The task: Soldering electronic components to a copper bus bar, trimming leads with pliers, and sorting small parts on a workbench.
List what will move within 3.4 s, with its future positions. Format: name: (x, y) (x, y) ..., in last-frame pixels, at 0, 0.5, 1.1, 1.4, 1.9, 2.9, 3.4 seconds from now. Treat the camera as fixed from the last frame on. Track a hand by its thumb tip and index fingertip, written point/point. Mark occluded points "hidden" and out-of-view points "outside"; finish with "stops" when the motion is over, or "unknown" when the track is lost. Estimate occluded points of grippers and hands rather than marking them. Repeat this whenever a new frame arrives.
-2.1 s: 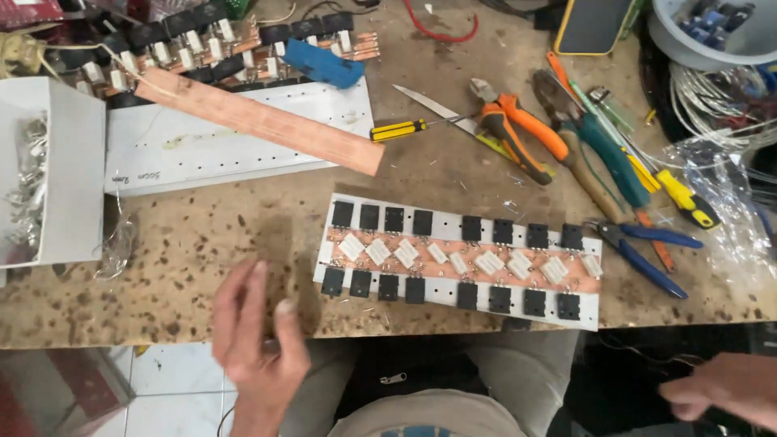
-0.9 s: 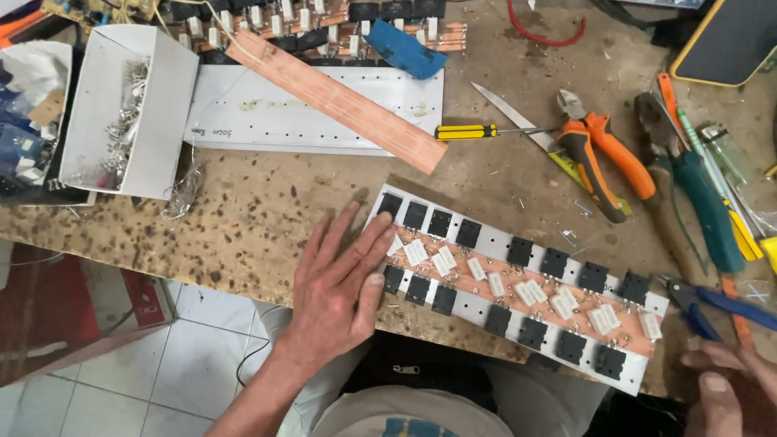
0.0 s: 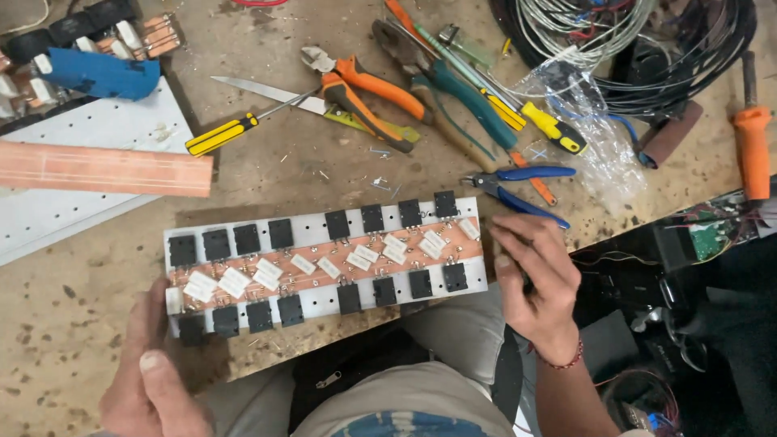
copper bus bar assembly with transistors on aluminium plate: (325, 266) (330, 265) (331, 265) (330, 261) (326, 261) (349, 262) (335, 267)
left hand: (147, 356)/(151, 292) (158, 353)/(156, 290) (161, 346)/(156, 281) (166, 346)/(154, 282) (161, 352)/(156, 282) (184, 341)/(137, 294) (54, 232)/outside
right hand: (508, 248)/(489, 233) (496, 258)/(483, 242) (491, 267)/(485, 250) (467, 301)/(466, 266) (477, 263)/(473, 232) (477, 233)/(486, 211) (472, 239)/(477, 210)

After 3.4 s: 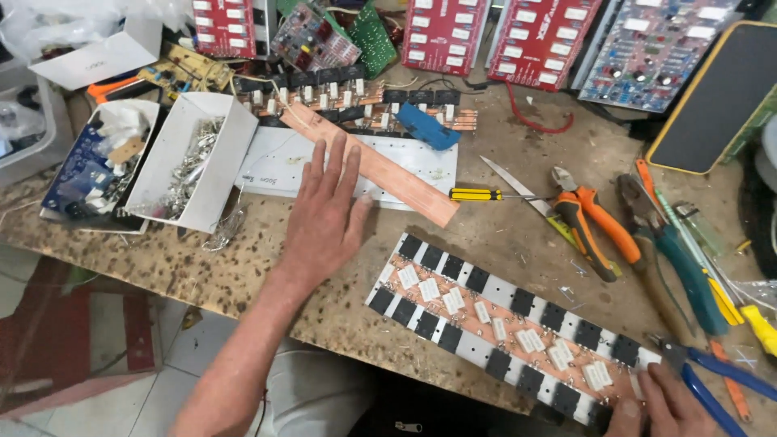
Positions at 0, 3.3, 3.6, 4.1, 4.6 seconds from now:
left hand: (369, 201)/(354, 151) outside (364, 302)/(359, 283) (380, 305)/(383, 267) (393, 322)/(390, 270)
right hand: (627, 395)/(644, 372) (670, 413)/(675, 375) (662, 409)/(664, 383) (662, 403)/(664, 382) (632, 432)/(662, 393)

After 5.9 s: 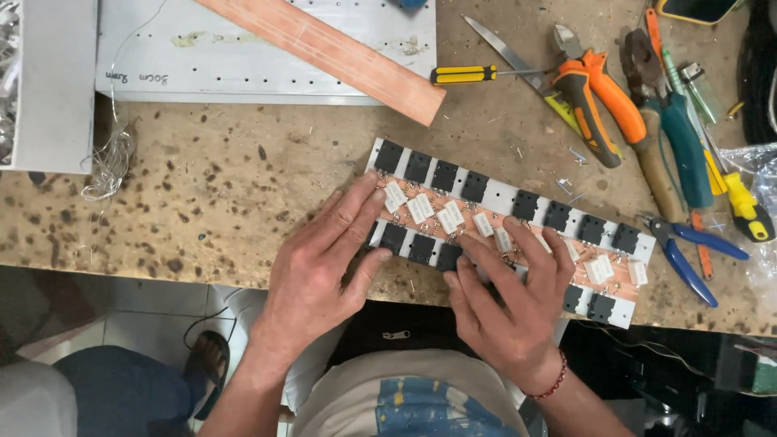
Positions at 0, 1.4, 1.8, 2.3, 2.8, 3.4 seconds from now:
copper bus bar assembly with transistors on aluminium plate: (504, 234) (524, 233) (519, 230) (521, 225) (523, 228) (470, 227)
left hand: (388, 246)/(383, 193) (378, 259)/(363, 219) (388, 264)/(360, 214) (387, 251)/(366, 199) (377, 257)/(367, 204) (282, 257)/(293, 169)
right hand: (450, 274)/(461, 270) (563, 296)/(576, 284) (603, 299)/(631, 282) (626, 288)/(655, 263) (661, 289)/(667, 266) (681, 289)/(680, 264)

